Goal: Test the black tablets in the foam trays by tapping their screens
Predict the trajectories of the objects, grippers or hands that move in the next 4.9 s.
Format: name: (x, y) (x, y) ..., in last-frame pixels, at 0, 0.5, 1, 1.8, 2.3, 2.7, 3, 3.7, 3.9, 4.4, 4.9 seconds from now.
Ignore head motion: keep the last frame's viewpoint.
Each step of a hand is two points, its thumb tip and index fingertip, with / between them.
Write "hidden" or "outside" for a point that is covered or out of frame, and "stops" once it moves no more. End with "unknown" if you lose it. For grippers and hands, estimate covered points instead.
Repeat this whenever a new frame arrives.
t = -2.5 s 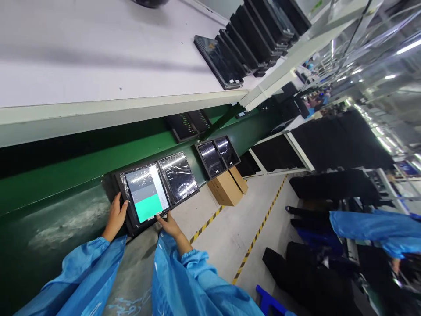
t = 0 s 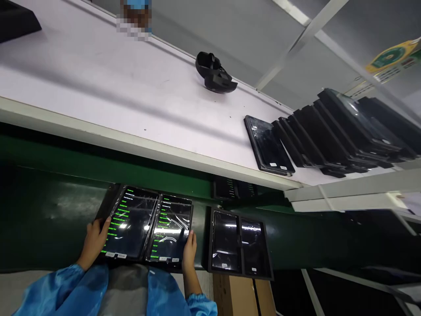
black foam tray with two tablets: (150, 226) (141, 176) (127, 163) (141, 172) stops
black foam tray with two tablets: (107, 204) (107, 204) (107, 204) (107, 204) (107, 204) (107, 204) (107, 204) (107, 204) (107, 204) (146, 226) (144, 227)
right hand: (192, 230)/(188, 229) (190, 184)/(184, 182) unknown

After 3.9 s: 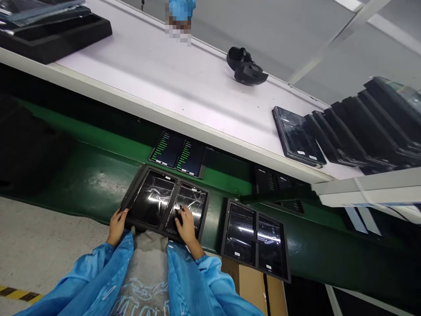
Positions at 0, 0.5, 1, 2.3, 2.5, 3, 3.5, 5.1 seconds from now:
black foam tray with two tablets: (168, 204) (169, 204) (167, 204) (166, 204) (166, 204) (165, 205) (162, 206) (142, 199)
left hand: (126, 210)/(129, 211) (131, 205)/(128, 200) (151, 202)/(156, 194) (120, 231)/(123, 219) (122, 217)/(116, 206) (124, 212)/(123, 205) (118, 212)/(113, 210) (120, 220)/(116, 216)
right hand: (179, 219)/(178, 211) (204, 223)/(199, 225) (196, 213)/(200, 208) (193, 223)/(198, 218) (193, 225)/(202, 217) (189, 235)/(198, 223) (185, 232)/(192, 225) (169, 211)/(174, 204)

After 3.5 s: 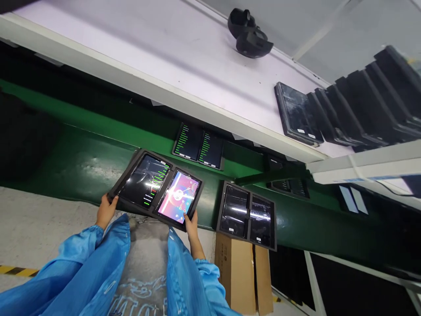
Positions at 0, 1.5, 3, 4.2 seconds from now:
black foam tray with two tablets: (160, 189) (140, 183) stops
left hand: (117, 196)/(112, 194) (119, 203)/(116, 200) (122, 207)/(113, 203) (129, 206)/(115, 203)
right hand: (185, 212)/(190, 205) (168, 193)/(173, 186) (168, 195)/(172, 186) (170, 184)/(172, 185)

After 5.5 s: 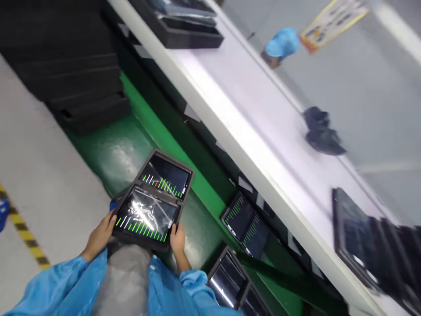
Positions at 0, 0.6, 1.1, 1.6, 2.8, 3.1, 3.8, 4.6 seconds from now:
black foam tray with two tablets: (155, 198) (197, 168) (218, 200) stops
black foam tray with two tablets: (239, 294) (239, 294) (239, 294) outside (209, 303) (208, 298) (209, 297) (203, 292)
left hand: (117, 220)/(117, 212) (194, 191)/(195, 190) unknown
right hand: (177, 224)/(175, 227) (211, 207)/(208, 202) outside outside (233, 302)/(240, 298) (232, 301)/(240, 296) (234, 302)/(241, 298) outside

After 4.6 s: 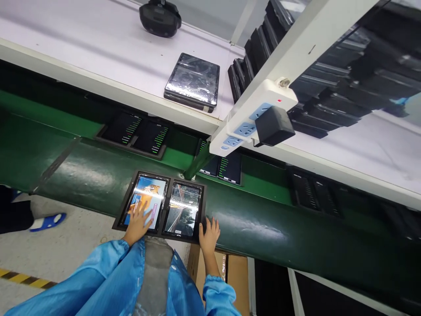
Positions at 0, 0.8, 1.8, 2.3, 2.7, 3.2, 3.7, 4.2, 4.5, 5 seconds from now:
black foam tray with two tablets: (164, 207) (164, 207) (164, 207) (167, 213) (178, 217) (193, 221) (183, 222) (185, 228) stops
left hand: (150, 220)/(152, 211) (131, 201)/(126, 196) (135, 183)/(133, 181) (136, 204)/(131, 203) unknown
right hand: (202, 224)/(206, 219) (189, 209)/(190, 201) (190, 212)/(194, 208) (198, 242)/(191, 243) unknown

